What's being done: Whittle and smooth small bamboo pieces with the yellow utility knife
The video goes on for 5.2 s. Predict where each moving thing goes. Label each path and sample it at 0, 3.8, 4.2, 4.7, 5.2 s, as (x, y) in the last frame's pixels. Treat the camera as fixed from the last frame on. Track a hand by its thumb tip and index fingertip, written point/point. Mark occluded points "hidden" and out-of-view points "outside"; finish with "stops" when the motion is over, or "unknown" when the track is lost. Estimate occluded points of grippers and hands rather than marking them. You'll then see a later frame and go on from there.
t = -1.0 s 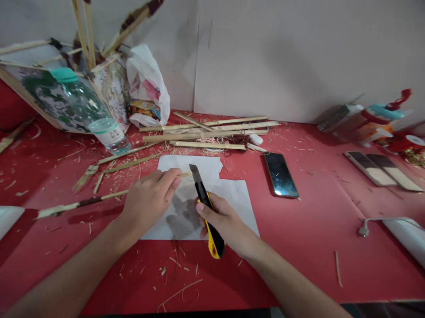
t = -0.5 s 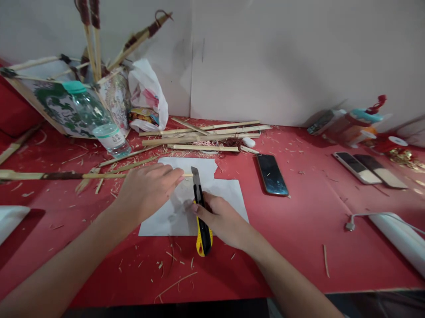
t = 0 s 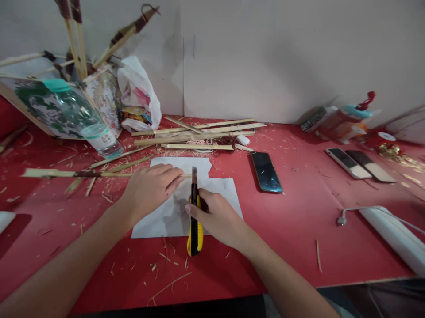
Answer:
yellow and black utility knife: (195, 215) (175, 221) (175, 221) (175, 221) (187, 214)
long bamboo stick with brown cord wrapping: (108, 175) (108, 179) (141, 183) (178, 191) (265, 51)
left hand: (181, 178)/(180, 176) (178, 182)/(176, 178) (199, 249)/(180, 231) (213, 281)/(200, 255) (198, 205)/(197, 192)
right hand: (189, 205)/(198, 209) (217, 192)/(221, 205) (179, 185)/(180, 195) (184, 201)/(174, 204) (224, 112)/(223, 112)

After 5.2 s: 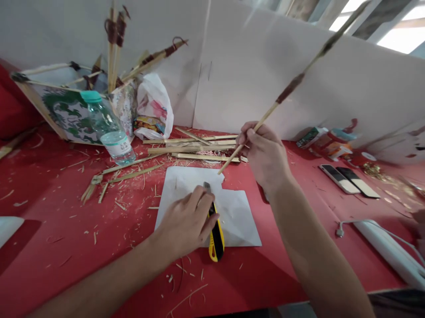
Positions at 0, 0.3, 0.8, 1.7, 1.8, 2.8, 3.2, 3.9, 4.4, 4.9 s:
yellow and black utility knife: (214, 224) (213, 219) (218, 212) (220, 219) (220, 220) (222, 223) (222, 225) (226, 224) stops
long bamboo stick with brown cord wrapping: (287, 92) (248, 94) (256, 116) (250, 116) (250, 115) (250, 117) (254, 118) (246, 129) (240, 131) (230, 132)
left hand: (215, 215)/(213, 203) (224, 242)/(221, 224) (230, 252)/(228, 228) (227, 244)/(222, 224) (227, 243)/(222, 225) (220, 242)/(231, 232) (226, 268)/(231, 233) (244, 266)/(232, 236) stops
right hand: (246, 133)/(245, 133) (227, 128)/(230, 138) (234, 128)/(242, 154) (226, 130)/(239, 154) (226, 131)/(238, 155) (225, 131)/(239, 157) (228, 131)/(241, 155) (223, 133)/(234, 161) (220, 136)/(231, 163) (213, 141)/(222, 166)

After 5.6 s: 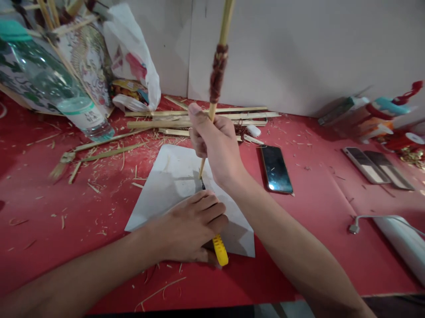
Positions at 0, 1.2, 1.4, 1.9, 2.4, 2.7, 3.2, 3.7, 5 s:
yellow and black utility knife: (212, 223) (198, 234) (198, 232) (197, 236) (197, 238) (196, 235) (196, 239) (195, 240) (194, 254)
long bamboo stick with brown cord wrapping: (216, 84) (233, 127) (232, 126) (230, 131) (228, 133) (241, 124) (238, 128) (238, 128) (220, 137)
left hand: (225, 269)/(219, 228) (212, 230)/(204, 236) (211, 230)/(204, 235) (211, 232)/(202, 238) (212, 234)/(202, 242) (209, 234)/(201, 239) (209, 232)/(199, 242) (209, 233)/(199, 243) (213, 245)/(198, 254)
right hand: (187, 91)/(210, 136) (212, 120)/(215, 148) (211, 117)/(215, 146) (211, 121)/(216, 147) (213, 122)/(219, 145) (228, 110)/(233, 135) (223, 112)/(230, 137) (221, 117)/(228, 138) (200, 130)/(208, 151)

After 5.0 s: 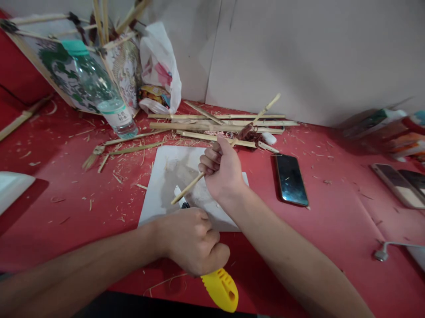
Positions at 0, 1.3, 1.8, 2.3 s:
yellow and black utility knife: (203, 251) (204, 237) (205, 218) (208, 218)
long bamboo stick with brown cord wrapping: (236, 141) (267, 76) (238, 131) (246, 141)
left hand: (221, 245)/(207, 251) (217, 236)/(207, 242) (214, 220)/(216, 221) (223, 243)/(217, 224)
right hand: (217, 134)/(223, 154) (250, 111)/(262, 114) (226, 136)/(231, 144) (234, 141)/(233, 145)

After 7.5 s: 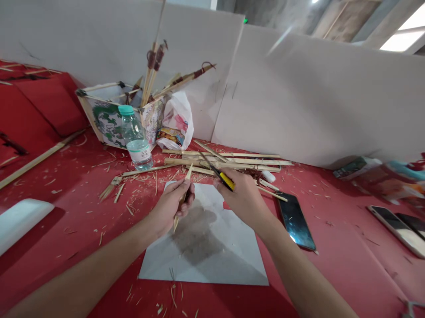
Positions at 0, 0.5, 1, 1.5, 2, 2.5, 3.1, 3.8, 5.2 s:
yellow and black utility knife: (222, 178) (211, 189) (211, 189) (209, 189) (207, 192) (212, 191) (210, 192) (209, 190) (206, 194)
short pointed bamboo piece: (183, 198) (186, 200) (189, 194) (188, 193) (187, 195) (186, 189) (188, 193) stops
left hand: (194, 180)/(192, 192) (199, 185)/(192, 198) (201, 187)/(191, 205) (197, 186)/(188, 205) (196, 190)/(188, 210) (197, 185)/(184, 203) (200, 189)/(190, 211) (200, 186)/(182, 206) (195, 189)/(185, 208)
right hand: (219, 182)/(214, 176) (204, 190)/(198, 182) (206, 193)/(203, 185) (203, 192)/(201, 182) (202, 195)/(201, 191) (204, 193)/(202, 194) (204, 196)/(205, 195) (204, 192)/(204, 185) (201, 196)/(205, 200)

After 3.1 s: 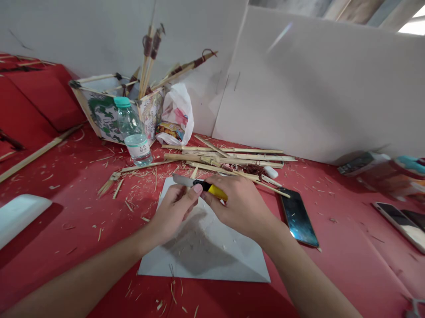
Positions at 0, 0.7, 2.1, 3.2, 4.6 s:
yellow and black utility knife: (211, 188) (209, 186) (206, 190) (207, 189) (226, 173)
short pointed bamboo piece: (188, 189) (185, 187) (185, 190) (183, 186) (181, 177)
left hand: (200, 184)/(190, 207) (200, 181)/(181, 203) (195, 184)/(185, 204) (196, 180)/(183, 202) (179, 166)/(174, 170)
right hand: (204, 192)/(206, 191) (204, 188)/(204, 181) (201, 192)/(205, 196) (202, 190)/(202, 185) (219, 174)/(220, 179)

